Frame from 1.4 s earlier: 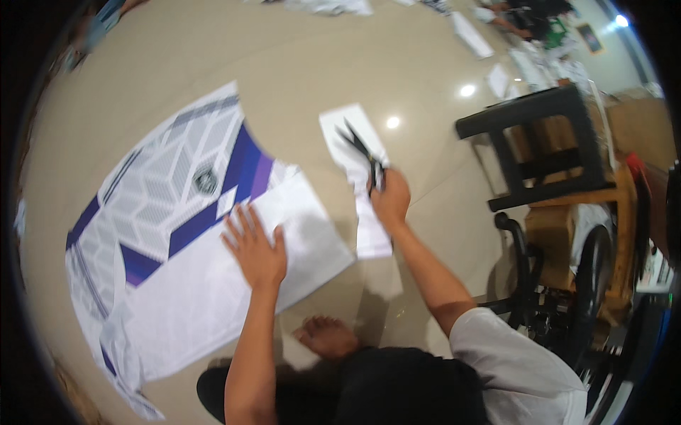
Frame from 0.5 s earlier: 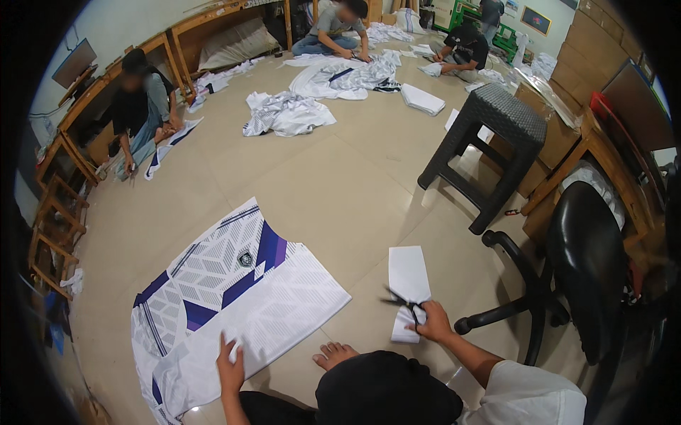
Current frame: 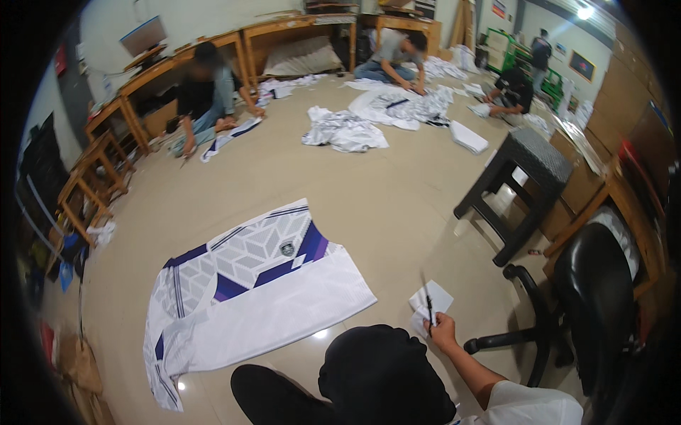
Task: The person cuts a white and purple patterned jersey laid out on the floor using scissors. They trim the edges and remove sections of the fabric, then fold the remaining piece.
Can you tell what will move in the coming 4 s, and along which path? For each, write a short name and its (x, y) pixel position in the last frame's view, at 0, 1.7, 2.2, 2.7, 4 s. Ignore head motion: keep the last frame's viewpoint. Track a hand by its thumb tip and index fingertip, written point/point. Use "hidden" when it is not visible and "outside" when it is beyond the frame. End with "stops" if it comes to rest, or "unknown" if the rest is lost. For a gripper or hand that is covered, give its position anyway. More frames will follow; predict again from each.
black scissors: (429, 302) (434, 288) (441, 301) (444, 305) (358, 356)
white fabric scrap: (429, 305) (412, 247) stops
left hand: outside (238, 407)/(220, 403) (179, 319)/(170, 305) (207, 330)/(202, 319) (231, 351)/(219, 335)
right hand: (424, 323)/(429, 322) (424, 304)/(441, 301) (432, 313)/(449, 306) (433, 315)/(449, 310) (348, 371)/(362, 366)

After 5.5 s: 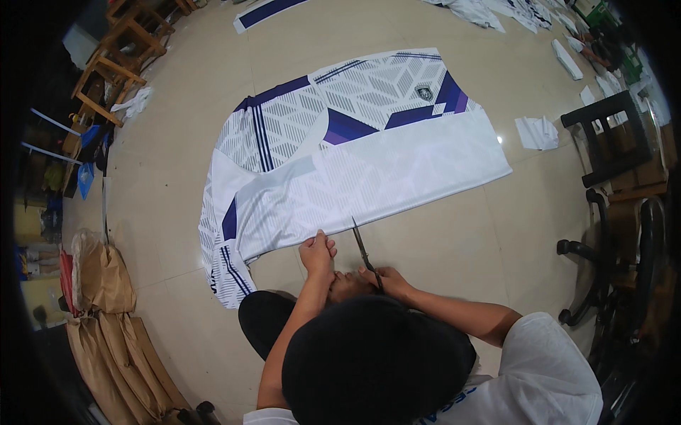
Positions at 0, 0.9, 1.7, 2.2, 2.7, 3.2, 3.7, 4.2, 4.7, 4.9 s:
black scissors: (365, 258) (356, 253) (357, 251) (356, 250) (355, 250) (356, 252) (353, 243) stops
left hand: (320, 230)/(323, 235) (343, 228)/(346, 238) (344, 228)/(346, 239) (345, 228)/(347, 238) (345, 229)/(347, 239) (345, 229)/(347, 239) (343, 228)/(344, 238) (343, 228)/(343, 239) (338, 228)/(342, 239) (335, 229)/(339, 239)
right hand: (360, 268)/(368, 287) (350, 268)/(357, 283) (351, 265)/(355, 280) (350, 265)/(356, 280) (349, 265)/(360, 283) (348, 267)/(361, 284) (346, 259)/(356, 274) stops

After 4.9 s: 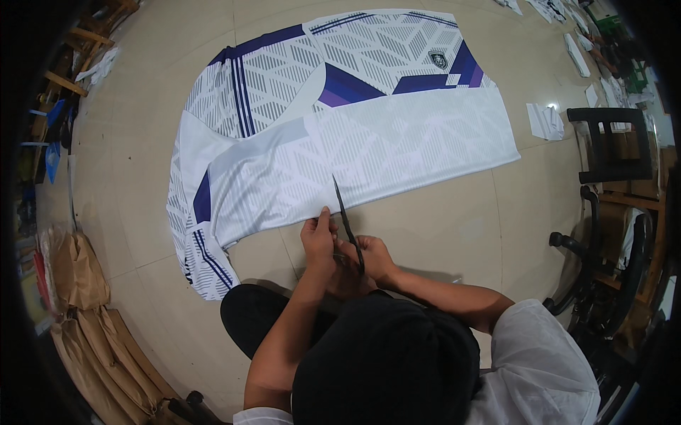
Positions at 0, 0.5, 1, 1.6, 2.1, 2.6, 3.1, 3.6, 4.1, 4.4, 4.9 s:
black scissors: (346, 221) (343, 213) (343, 213) (344, 214) (340, 202) (340, 203) (336, 191) (337, 192) (334, 180) (333, 180) (332, 172)
right hand: (337, 240)/(350, 258) (334, 230)/(343, 247) (335, 232)/(345, 249) (334, 232)/(344, 249) (331, 218)/(338, 233) (331, 217)/(340, 234) (327, 206)/(337, 223) (327, 208)/(339, 225) (324, 195)/(338, 213) (323, 195)/(337, 212) (321, 186)/(337, 203)

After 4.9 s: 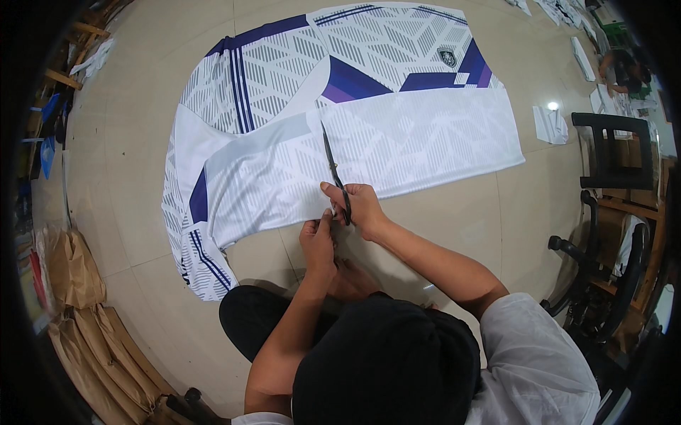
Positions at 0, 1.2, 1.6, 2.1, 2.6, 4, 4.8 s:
black scissors: (334, 171) (332, 163) (330, 157) (329, 152) (329, 149) (403, 180) (378, 189)
white and purple jersey fabric: (321, 121) (320, 121) (318, 121) (316, 122) (316, 120) (327, 101) (330, 96)
right hand: (323, 186)/(339, 203) (320, 177)/(337, 193) (318, 172)/(336, 188) (317, 169)/(334, 184) (316, 164)/(332, 179) (391, 202)/(404, 217) (364, 210)/(371, 229)

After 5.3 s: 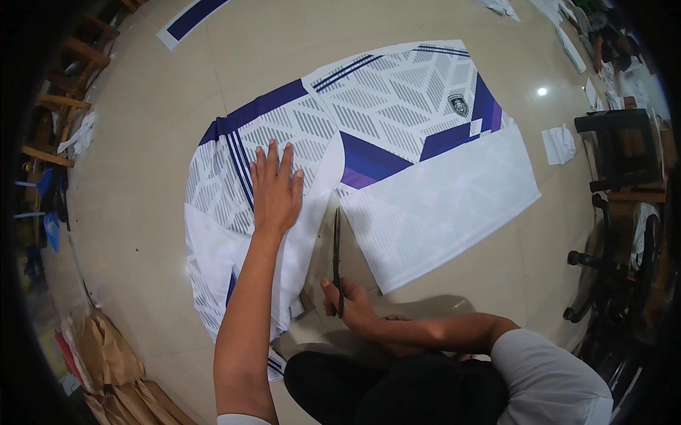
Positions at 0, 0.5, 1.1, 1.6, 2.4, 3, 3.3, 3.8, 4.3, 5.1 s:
black scissors: (336, 260) (325, 236) (326, 225) (327, 223) (324, 222) (324, 222) (326, 221) (332, 222) (337, 215) (344, 212)
right hand: (322, 281)/(329, 298) (307, 249)/(308, 270) (309, 237)/(304, 257) (309, 235)/(305, 254) (309, 233)/(302, 250) (308, 232)/(302, 252) (309, 234)/(305, 252) (315, 236)/(312, 256) (322, 230)/(321, 249) (329, 233)/(332, 251)

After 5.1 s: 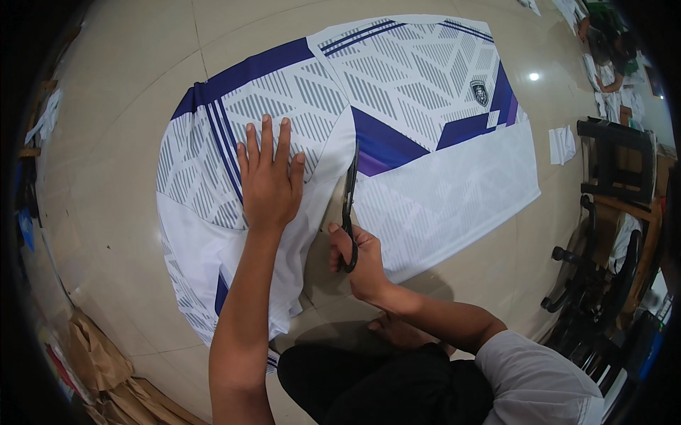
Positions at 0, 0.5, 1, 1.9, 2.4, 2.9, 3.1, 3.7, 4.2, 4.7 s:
black scissors: (349, 202) (351, 195) (352, 195) (358, 190) (361, 183) (366, 172) (366, 170) (368, 164) (368, 162) (368, 153)
right hand: (332, 226)/(335, 246) (338, 214)/(341, 234) (337, 213)/(341, 234) (346, 210)/(351, 232) (349, 202)/(360, 224) (356, 193)/(366, 213) (356, 190)/(367, 210) (357, 182)/(371, 201) (357, 182)/(371, 199) (359, 170)/(370, 189)

